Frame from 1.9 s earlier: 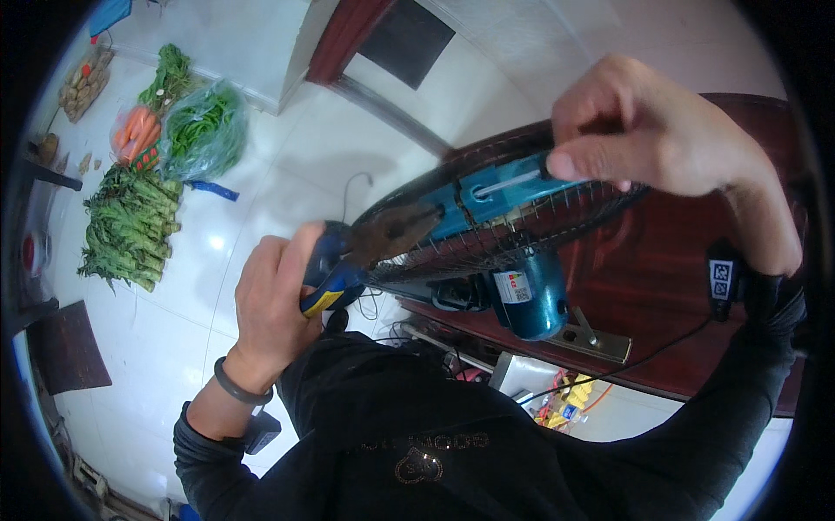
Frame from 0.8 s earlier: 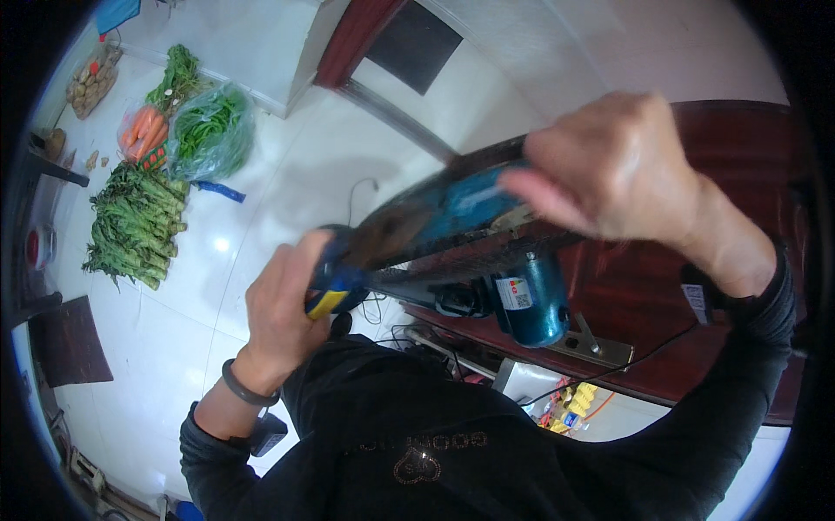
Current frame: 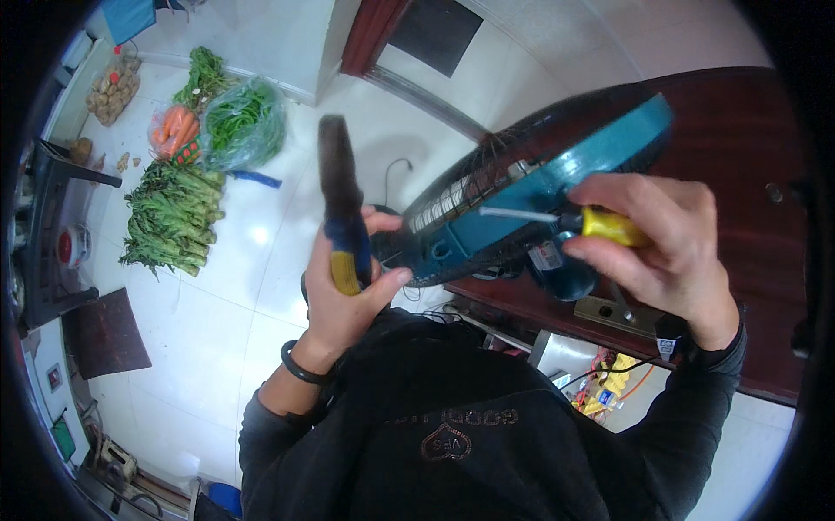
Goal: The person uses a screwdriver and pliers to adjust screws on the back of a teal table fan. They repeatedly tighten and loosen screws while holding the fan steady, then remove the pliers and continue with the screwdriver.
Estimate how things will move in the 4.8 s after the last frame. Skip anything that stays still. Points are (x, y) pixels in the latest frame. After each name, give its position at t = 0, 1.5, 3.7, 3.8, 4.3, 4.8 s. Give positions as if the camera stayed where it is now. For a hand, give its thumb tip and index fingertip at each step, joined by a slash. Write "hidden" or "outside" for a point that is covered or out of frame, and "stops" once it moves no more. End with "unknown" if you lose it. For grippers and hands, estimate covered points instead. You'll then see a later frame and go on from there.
pliers with blue and yellow handles: (344, 219) (342, 205) (388, 168) (391, 166) (397, 158) (413, 153)
yellow-handled screwdriver: (581, 223) (501, 184) (540, 172) (545, 172) (515, 159) (536, 159)
teal pedestal fan: (541, 258) (521, 227) (494, 247) stops
teal-rimmed front fan guard: (528, 182) (494, 166) (481, 175) (482, 175) (478, 169) (488, 167)
left hand: (406, 276)/(368, 215) (407, 268)/(364, 194) (428, 235)/(377, 163) (430, 233)/(379, 160) (430, 227)/(378, 156) (436, 223)/(382, 150)
right hand: (570, 255)/(582, 203) (509, 203)/(526, 164) (539, 180)/(567, 163) (548, 186)/(579, 172) (521, 163)/(514, 139) (541, 177)/(555, 162)

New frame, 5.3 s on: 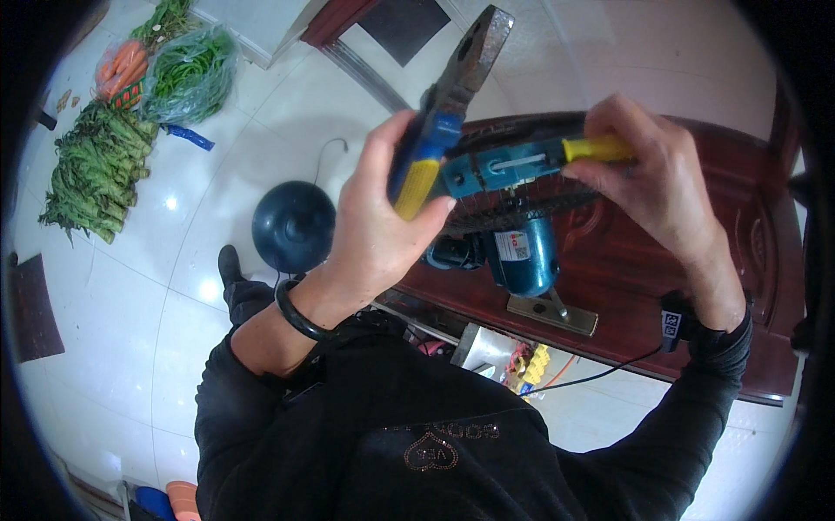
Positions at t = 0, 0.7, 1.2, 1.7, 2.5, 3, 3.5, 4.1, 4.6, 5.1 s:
pliers with blue and yellow handles: (442, 126) (426, 124) (431, 123) (413, 116) (404, 119) (423, 123) (413, 120) (310, 227) (345, 245) (323, 186)
yellow-handled screwdriver: (569, 151) (561, 161) (556, 169) (541, 156) (555, 153) (558, 149) (531, 164) (547, 181) (547, 177) (541, 174)
teal-rimmed front fan guard: (509, 156) (504, 158) (512, 159) (506, 152) (508, 152) (503, 154) (497, 151) (477, 180) stops
left hand: (443, 202)/(414, 116) (443, 201)/(408, 115) (445, 200)/(412, 111) (438, 196)/(404, 110) (435, 200)/(401, 109) (436, 198)/(407, 113) (433, 198)/(401, 112) (305, 268)/(292, 205) (331, 295)/(335, 223) (364, 256)/(326, 168)
right hand: (565, 164)/(582, 142) (555, 176)/(582, 150) (559, 177)/(577, 188) (538, 150)/(570, 159) (549, 136)/(562, 145) (540, 150)/(587, 135) (530, 173)/(572, 164) (537, 184)/(565, 166) (547, 177)/(567, 170) (549, 185)/(567, 170)

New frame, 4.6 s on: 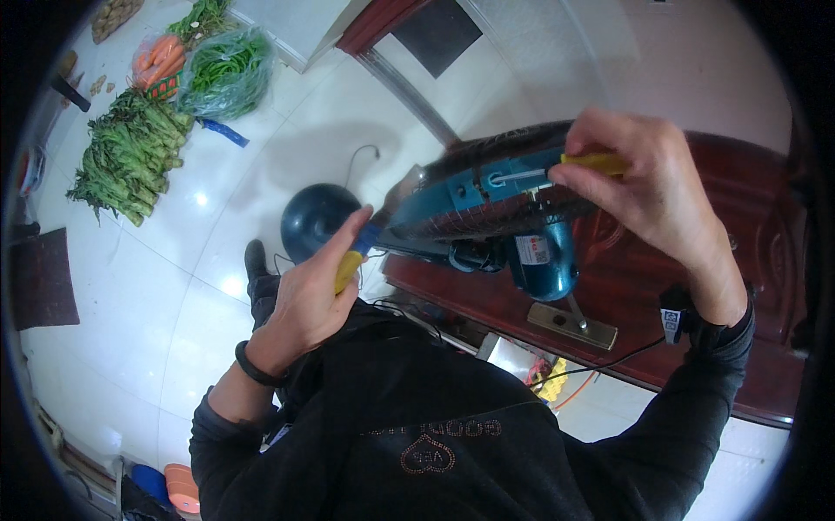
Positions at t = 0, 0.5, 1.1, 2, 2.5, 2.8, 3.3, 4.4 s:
pliers with blue and yellow handles: (370, 232) (353, 173) (375, 155) (419, 309) (451, 413) (466, 412) hidden hidden
yellow-handled screwdriver: (562, 165) (558, 166) (561, 159) (635, 369) (508, 460) (502, 443) (563, 376) (562, 167)
teal pedestal fan: (522, 250) (525, 246) (529, 247) (512, 217) stops
teal-rimmed front fan guard: (498, 169) (498, 169) (506, 165) (534, 123) stops
left hand: (353, 280)/(362, 210) (387, 242)/(357, 156) (426, 220)/(375, 137) (393, 334)/(442, 293) (442, 418)/(465, 411) (461, 413)/(477, 408) (408, 211)/(399, 148) (475, 132)/(499, 116)
right hand: (562, 165)/(581, 158) (566, 176)/(583, 162) (559, 162)/(574, 155) (633, 376)/(628, 377) (513, 465)/(505, 462) (505, 452)/(501, 446) (569, 388)/(574, 376) (576, 153)/(575, 155)

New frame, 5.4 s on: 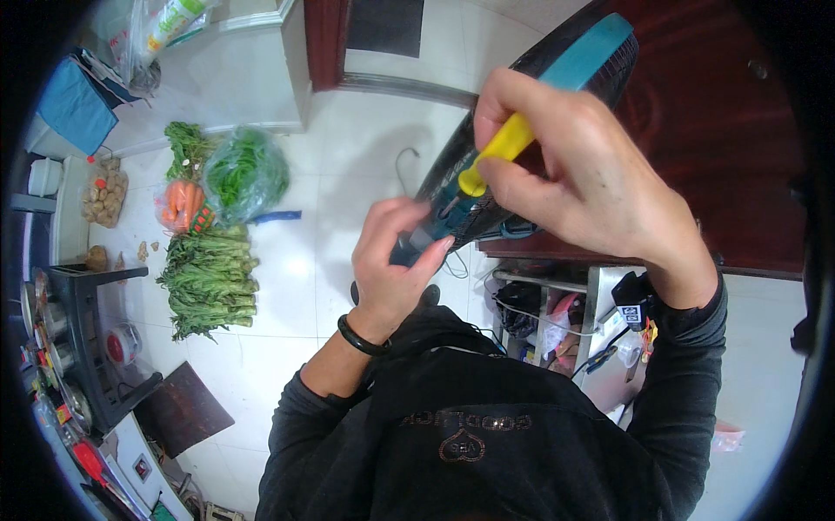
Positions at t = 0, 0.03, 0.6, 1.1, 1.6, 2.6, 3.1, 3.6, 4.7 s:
yellow-handled screwdriver: (478, 177) (477, 176) (475, 199) (487, 163) (483, 161) (517, 84) (475, 41) (507, 61) (413, 401)
teal pedestal fan: (509, 221) (509, 221) (519, 221) (554, 199) (552, 195) (561, 199) (564, 190) (567, 188) (586, 291)
teal-rimmed front fan guard: (502, 124) (502, 124) (496, 156) (490, 149) (477, 150) (492, 132) (469, 124) (412, 122) (378, 383)
left hand: (448, 242)/(426, 210) (447, 242)/(426, 209) (450, 245)/(435, 210) (460, 212)/(427, 187) (456, 212)/(424, 189) (464, 212)/(463, 161) (470, 188)/(452, 133) (423, 164)/(418, 145) (410, 432)/(383, 399)
right hand: (494, 167)/(494, 139) (490, 167)/(491, 139) (484, 202)/(509, 173) (496, 162)/(520, 150) (501, 153)/(490, 134) (569, 107)/(552, 75) (530, 91)/(518, 58) (517, 86)/(524, 53) (413, 422)/(396, 418)

